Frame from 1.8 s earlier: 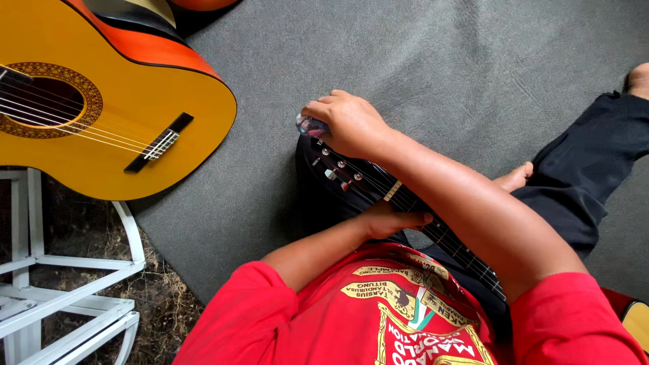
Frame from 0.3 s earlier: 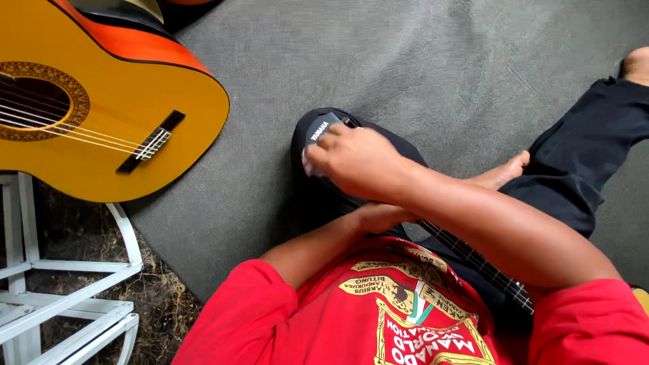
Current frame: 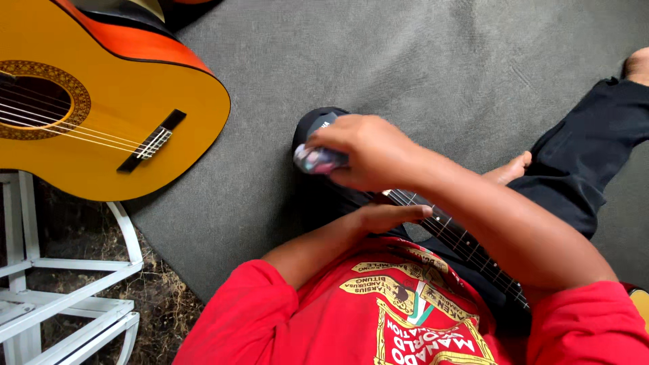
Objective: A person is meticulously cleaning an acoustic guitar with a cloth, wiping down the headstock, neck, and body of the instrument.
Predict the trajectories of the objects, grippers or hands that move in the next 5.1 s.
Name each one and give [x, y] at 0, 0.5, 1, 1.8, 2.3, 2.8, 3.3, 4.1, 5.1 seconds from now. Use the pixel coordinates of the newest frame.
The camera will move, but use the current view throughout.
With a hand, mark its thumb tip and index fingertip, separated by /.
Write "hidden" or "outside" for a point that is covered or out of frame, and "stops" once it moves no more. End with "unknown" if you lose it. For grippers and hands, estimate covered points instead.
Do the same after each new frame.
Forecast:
natural-top Yamaha acoustic guitar: [479, 259] [482, 258] [479, 257] [491, 264] [491, 266] [493, 271] [486, 270] [483, 258] [533, 236]
blue and pink patterned cloth: [318, 159] [338, 167] [349, 157] [372, 205] [366, 179] [367, 183] [349, 171] [333, 98] [436, 165]
left hand: [413, 211]/[410, 207] [409, 207]/[412, 195] [412, 207]/[415, 203] [423, 208]/[427, 198] [414, 220]/[417, 202] [406, 225]/[409, 206] [415, 221]/[419, 204] [420, 212]/[432, 199] [365, 109]/[389, 100]
right hand: [328, 173]/[315, 150] [349, 180]/[333, 159] [356, 169]/[339, 137] [372, 226]/[366, 200] [377, 194]/[366, 169] [380, 201]/[371, 173] [361, 190]/[347, 158] [334, 116]/[332, 89] [438, 202]/[430, 160]

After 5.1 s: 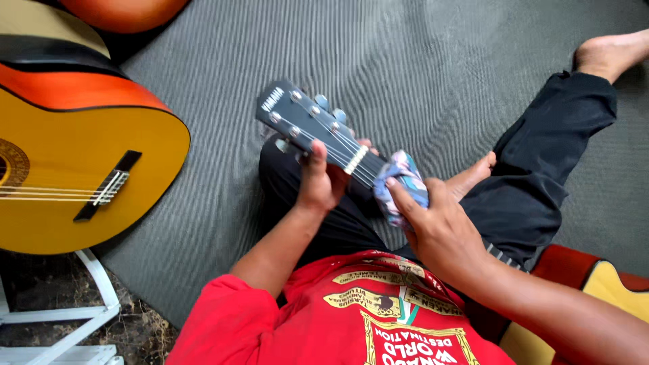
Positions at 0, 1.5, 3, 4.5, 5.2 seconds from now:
natural-top Yamaha acoustic guitar: [497, 258] [501, 239] [499, 241] [512, 253] [517, 256]
blue and pink patterned cloth: [401, 186] [431, 172] [526, 247] [362, 136] [466, 206]
left hand: [319, 143]/[345, 126] [297, 108]/[321, 101] [312, 120]/[333, 113] [304, 115]/[327, 109] [299, 119]/[323, 113]
right hand: [407, 222]/[393, 183] [374, 189]/[393, 148] [514, 262]/[535, 232] [330, 158]/[350, 120] [427, 212]/[453, 183]

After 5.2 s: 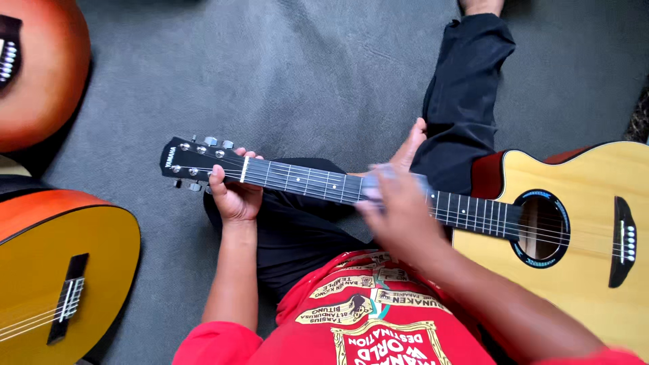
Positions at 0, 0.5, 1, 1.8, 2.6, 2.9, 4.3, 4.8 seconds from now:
natural-top Yamaha acoustic guitar: [461, 211] [457, 209] [456, 203] [441, 206] [457, 211] [412, 201] [456, 220] [446, 219]
blue and pink patterned cloth: [390, 186] [314, 169] [415, 182] [478, 203] [408, 192] [447, 198] [390, 205] [296, 187]
left hand: [217, 164]/[240, 149] [219, 163]/[241, 148] [220, 153]/[242, 140] [219, 157]/[244, 142] [217, 161]/[241, 145] [217, 160]/[241, 145] [206, 182]/[232, 171] [207, 181]/[231, 178]
right hand: [360, 204]/[371, 169] [295, 199]/[298, 167] [377, 192]/[391, 165] [453, 215]/[477, 187] [384, 214]/[392, 181] [418, 212]/[437, 185] [376, 232]/[378, 190] [270, 226]/[269, 184]

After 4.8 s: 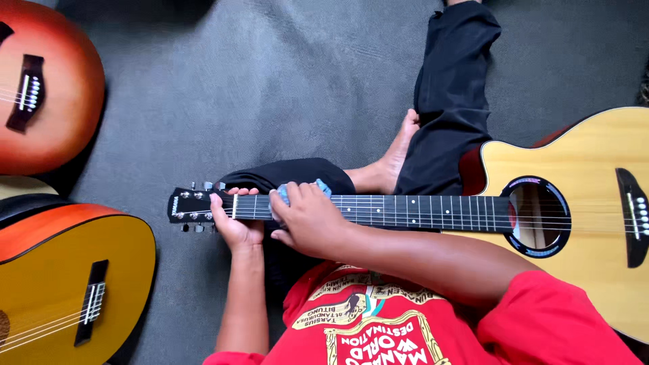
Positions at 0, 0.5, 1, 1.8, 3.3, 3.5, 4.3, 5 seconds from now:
natural-top Yamaha acoustic guitar: [454, 212] [448, 210] [451, 207] [436, 205] [423, 209] [439, 208] [479, 212] [442, 214]
blue and pink patterned cloth: [296, 194] [486, 199] [302, 190] [313, 187] [450, 193] [314, 191] [429, 195] [498, 200]
right hand: [275, 235]/[269, 194] [467, 222]/[478, 192] [288, 227]/[282, 194] [290, 225]/[291, 188] [433, 218]/[438, 185] [297, 229]/[293, 197] [403, 227]/[411, 196] [483, 227]/[484, 196]

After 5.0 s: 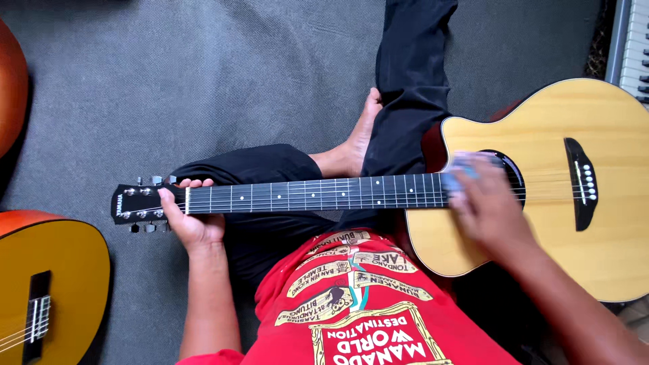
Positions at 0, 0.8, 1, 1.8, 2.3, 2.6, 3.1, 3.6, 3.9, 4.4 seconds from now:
natural-top Yamaha acoustic guitar: [411, 191] [416, 185] [402, 188] [399, 183] [408, 174] [408, 166] [401, 132] [394, 257] [385, 248] [385, 231]
blue and pink patterned cloth: [463, 172] [353, 175] [449, 172] [632, 304] [504, 253] [512, 260] [541, 217] [596, 275] [581, 210] [531, 170]
left hand: [162, 192]/[186, 182] [157, 188]/[182, 178] [159, 188]/[183, 179] [150, 186]/[162, 179] [159, 171]/[171, 169] [151, 161]/[169, 162] [129, 159]/[150, 158] [12, 229]/[25, 202] [29, 206]/[31, 183] [130, 218]/[139, 200]
right hand: [451, 200]/[450, 169] [342, 215]/[330, 184] [441, 203]/[440, 171] [628, 300]/[629, 313] [468, 256]/[486, 232] [460, 244]/[453, 234] [456, 214]/[458, 194] [558, 316]/[526, 174] [567, 257]/[495, 127] [491, 183]/[438, 146]

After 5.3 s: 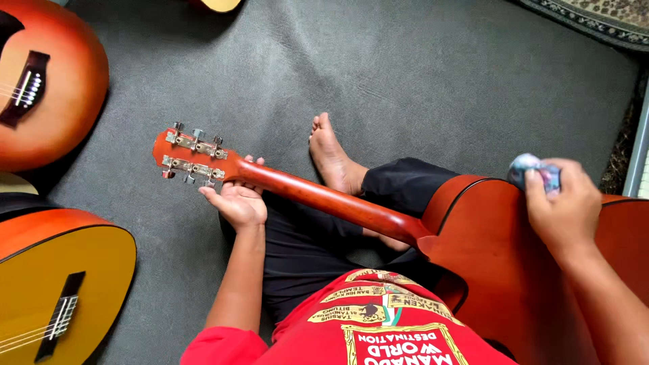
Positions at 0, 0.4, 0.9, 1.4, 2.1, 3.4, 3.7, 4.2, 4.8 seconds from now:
natural-top Yamaha acoustic guitar: [426, 233] [433, 226] [447, 223] [419, 226] [435, 211] [376, 251] [371, 247] [361, 246] [368, 247]
blue and pink patterned cloth: [533, 173] [325, 193] [225, 181] [295, 201] [204, 200] [182, 148] [106, 208] [98, 150] [106, 192]
left hand: [199, 191]/[241, 158] [213, 191]/[241, 172] [210, 200]/[234, 178] [208, 201]/[219, 185] [198, 205]/[212, 171] [195, 214]/[212, 170] [198, 213]/[216, 167] [194, 219]/[227, 182] [194, 214]/[215, 169]
right hand: [534, 175]/[546, 167] [323, 218]/[326, 202] [263, 204]/[248, 183] [302, 235]/[299, 189] [227, 225]/[212, 189] [258, 151]/[251, 152] [142, 221]/[132, 211] [131, 181]/[100, 163] [136, 209]/[119, 198]

